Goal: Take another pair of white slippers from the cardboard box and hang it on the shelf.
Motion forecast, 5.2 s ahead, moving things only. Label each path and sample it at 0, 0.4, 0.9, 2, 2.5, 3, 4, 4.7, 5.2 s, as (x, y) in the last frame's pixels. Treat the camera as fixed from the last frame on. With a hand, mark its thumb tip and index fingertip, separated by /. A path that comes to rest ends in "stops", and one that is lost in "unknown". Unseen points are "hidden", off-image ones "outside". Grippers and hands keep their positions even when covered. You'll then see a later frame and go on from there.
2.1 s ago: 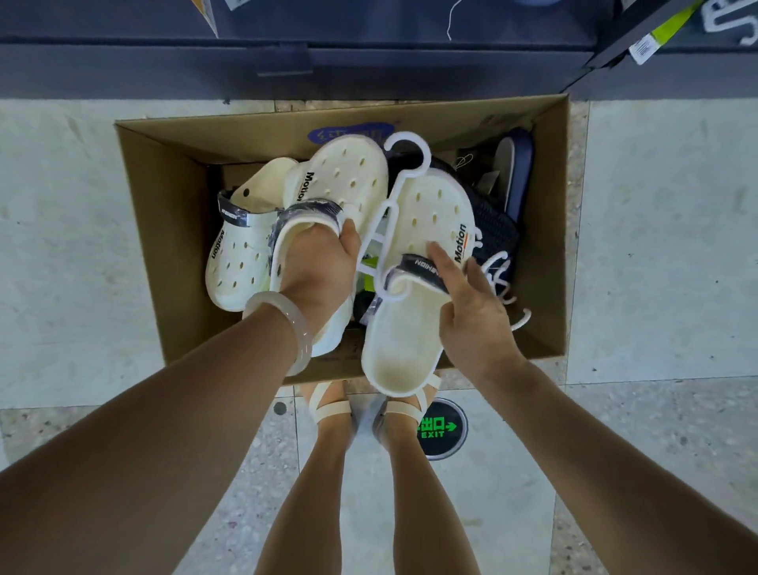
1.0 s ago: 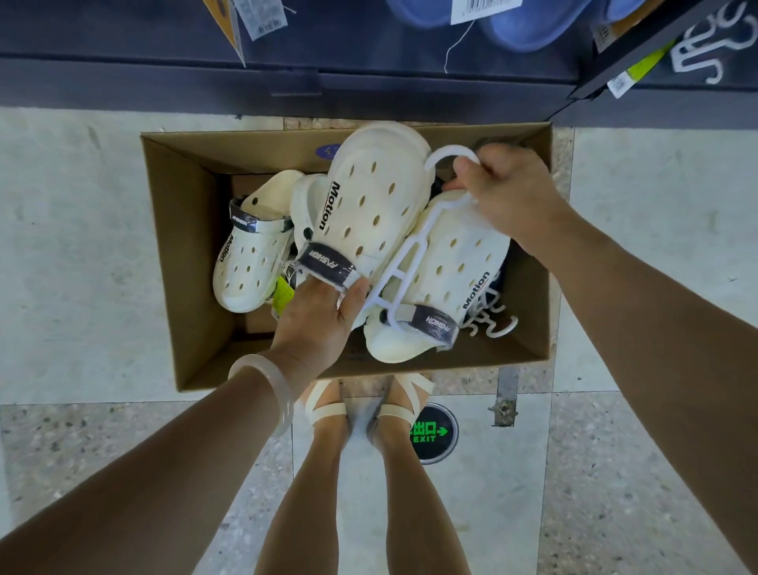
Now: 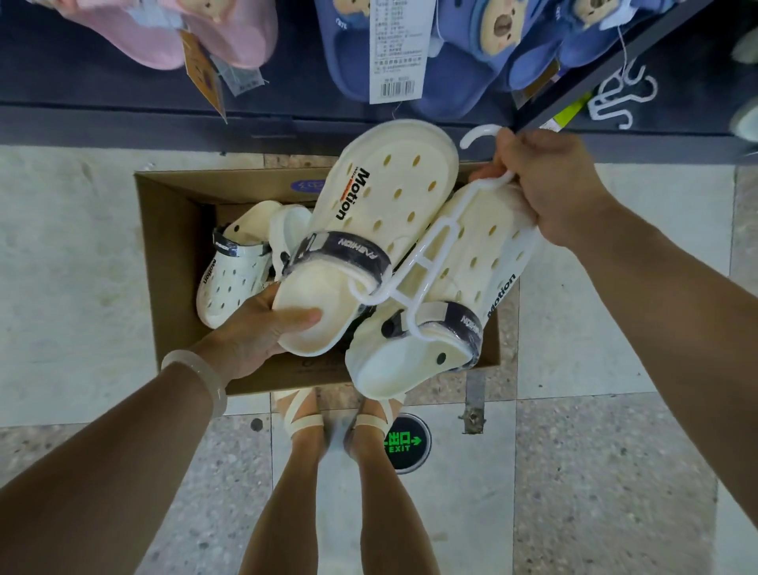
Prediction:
pair of white clogs on a hanger: (405, 258) (415, 212) outside hidden hidden hidden hidden hidden hidden
left hand: (327, 318)/(322, 285) (333, 289)/(350, 284) (215, 127)/(351, 137) unknown
right hand: (495, 129)/(493, 164) (588, 66)/(580, 125) unknown

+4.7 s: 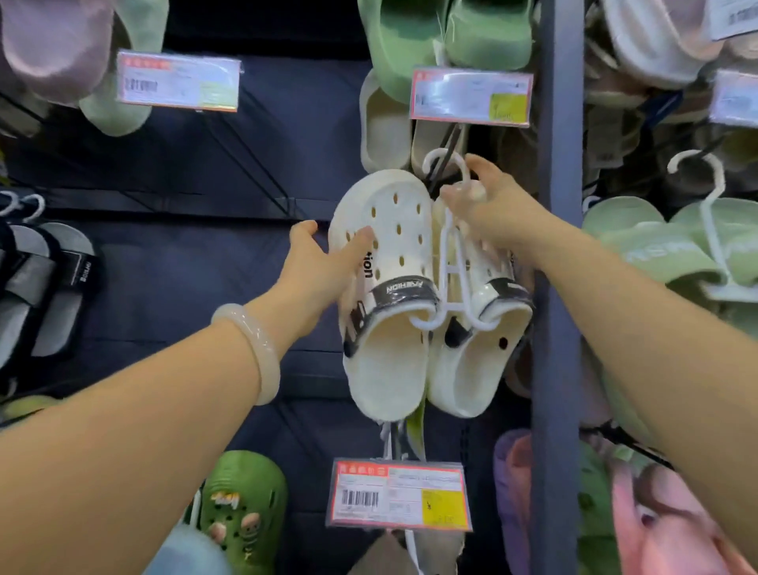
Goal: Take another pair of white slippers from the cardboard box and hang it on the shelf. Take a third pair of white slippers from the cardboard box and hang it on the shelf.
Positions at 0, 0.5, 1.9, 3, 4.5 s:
left hand: (373, 227)/(321, 221) (387, 304)/(399, 249) outside unknown
right hand: (440, 186)/(452, 167) (484, 316)/(453, 253) outside unknown

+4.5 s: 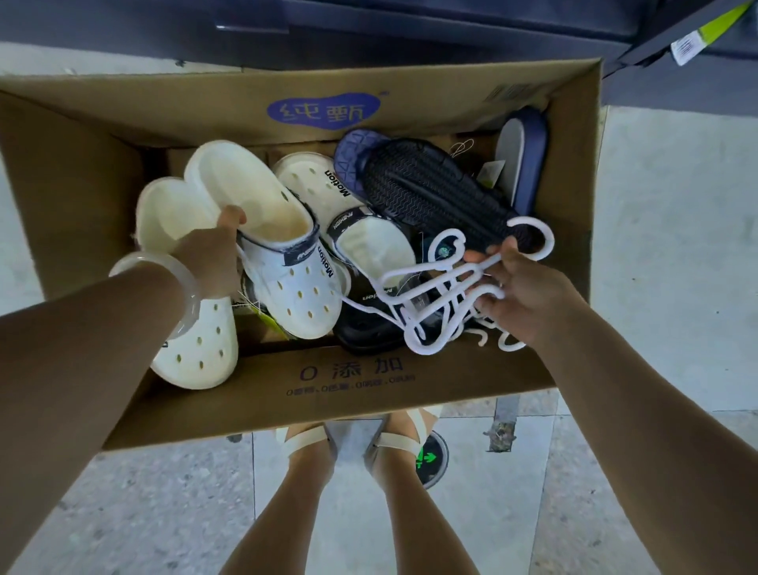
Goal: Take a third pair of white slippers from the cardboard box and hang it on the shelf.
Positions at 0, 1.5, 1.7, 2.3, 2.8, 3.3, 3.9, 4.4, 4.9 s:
pair of white clogs with dark straps: (235, 258) (338, 246) (335, 237) (344, 242) (344, 242) (344, 242) (345, 242) (306, 237) (297, 233)
white plastic shoe hanger: (462, 279) (527, 238) (515, 239) (531, 240) (669, 232) (524, 261) (304, 264) (293, 278) (320, 223)
white plastic shoe hanger: (415, 296) (450, 262) (443, 261) (456, 253) (455, 263) (451, 306) (439, 283) stops
left hand: (238, 261)/(241, 224) (360, 251)/(339, 258) (360, 253)/(323, 250) (457, 282)/(465, 283) (427, 277)/(435, 275) (361, 290)/(383, 301) (263, 210)/(252, 207) (204, 234)/(223, 227) (208, 243)/(214, 216)
right hand: (500, 241)/(482, 253) (579, 213)/(553, 221) (560, 209)/(523, 215) (539, 217)/(531, 215) (683, 199)/(683, 202) (516, 226)/(510, 248) (307, 231)/(313, 249) (290, 254)/(292, 263) (312, 188)/(327, 189)

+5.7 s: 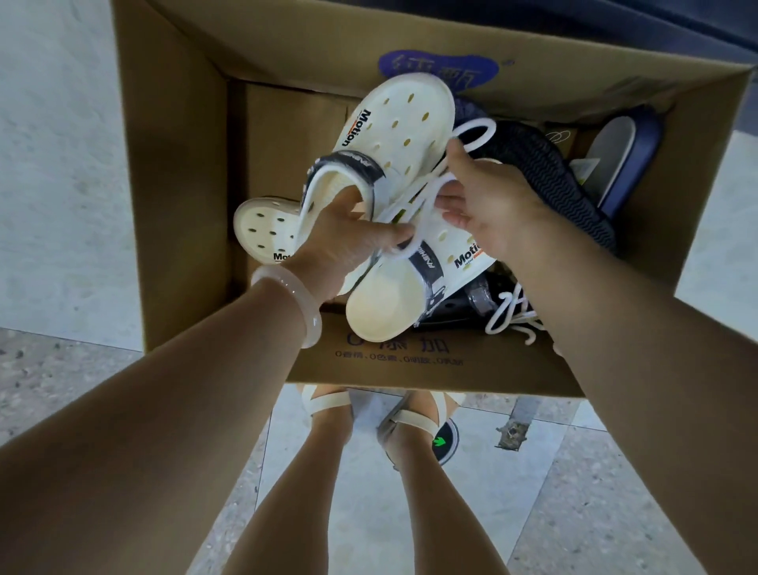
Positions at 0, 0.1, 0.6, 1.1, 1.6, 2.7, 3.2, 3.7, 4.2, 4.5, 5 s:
pair of white clogs with dark straps: (397, 207) (403, 212) (405, 216) (389, 205) (457, 171) (526, 207) (503, 205) (489, 201) (500, 190) (497, 190) (524, 179)
white plastic shoe hanger: (424, 196) (430, 194) (413, 199) (385, 199) (415, 196) (483, 242) (437, 177) (446, 199) (491, 208) (493, 200) (515, 153)
left hand: (414, 231)/(396, 202) (427, 211)/(396, 194) (390, 173)/(379, 190) (348, 180)/(349, 188) (360, 167)/(356, 183) (422, 216)/(389, 221) (366, 173)/(367, 185) (379, 203)/(380, 222) (428, 206)/(404, 204) (427, 191)/(407, 193) (433, 132)/(420, 167)
right hand: (444, 140)/(436, 170) (465, 162)/(490, 159) (404, 292)/(497, 218) (454, 211)/(461, 226) (633, 124)/(591, 150) (680, 227)/(671, 223) (696, 247)/(690, 226) (690, 202)/(638, 191) (637, 200)/(621, 186) (602, 227)/(588, 186) (684, 274)/(589, 198)

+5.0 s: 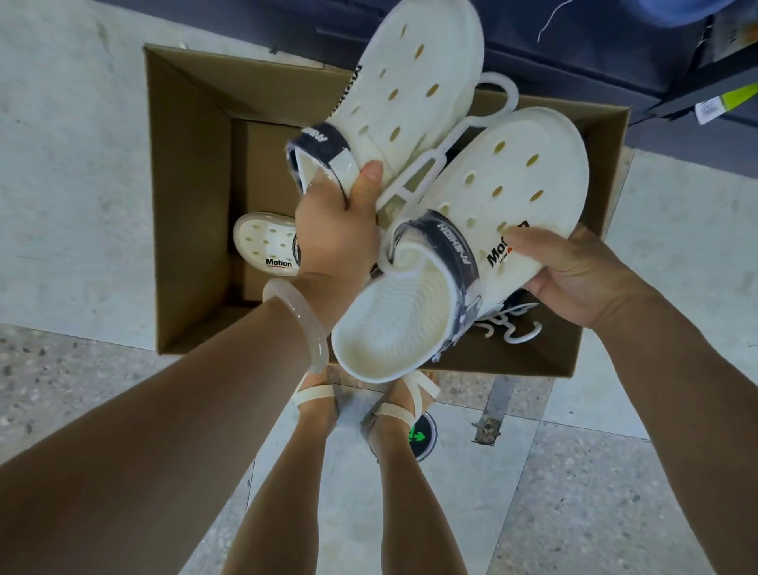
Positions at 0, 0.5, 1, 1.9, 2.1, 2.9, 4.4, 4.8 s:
pair of white clogs with dark straps: (432, 190) (505, 211) hidden hidden hidden hidden hidden hidden
white plastic shoe hanger: (426, 172) (521, 231) hidden hidden hidden hidden hidden hidden
left hand: (367, 159)/(363, 183) (436, 223)/(407, 233) unknown
right hand: (512, 244)/(485, 203) outside/(612, 53) unknown

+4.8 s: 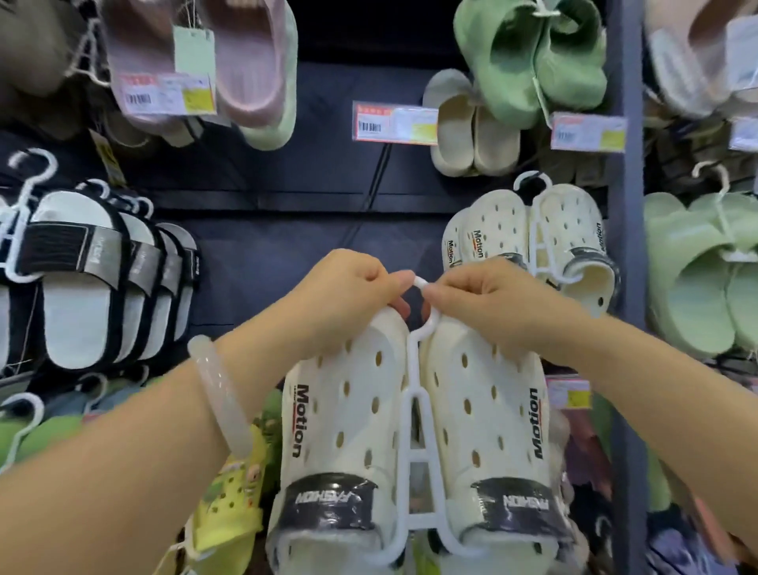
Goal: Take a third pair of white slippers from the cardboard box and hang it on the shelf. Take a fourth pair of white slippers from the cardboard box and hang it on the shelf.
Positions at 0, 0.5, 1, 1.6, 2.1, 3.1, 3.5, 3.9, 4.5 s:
pair of white clogs with dark straps: (417, 439) (393, 307) (375, 261) (392, 263) (383, 265) hidden hidden hidden hidden
white plastic shoe hanger: (417, 421) (399, 256) (385, 219) (390, 236) (384, 244) hidden hidden hidden hidden
left hand: (412, 266)/(397, 305) (397, 187)/(348, 200) (362, 157)/(332, 166) (370, 292)/(363, 241) (369, 315)/(361, 262) outside outside outside outside
right hand: (420, 285)/(436, 315) (416, 172)/(424, 201) (402, 139)/(401, 162) (389, 297)/(391, 240) (380, 312)/(384, 267) outside outside outside outside

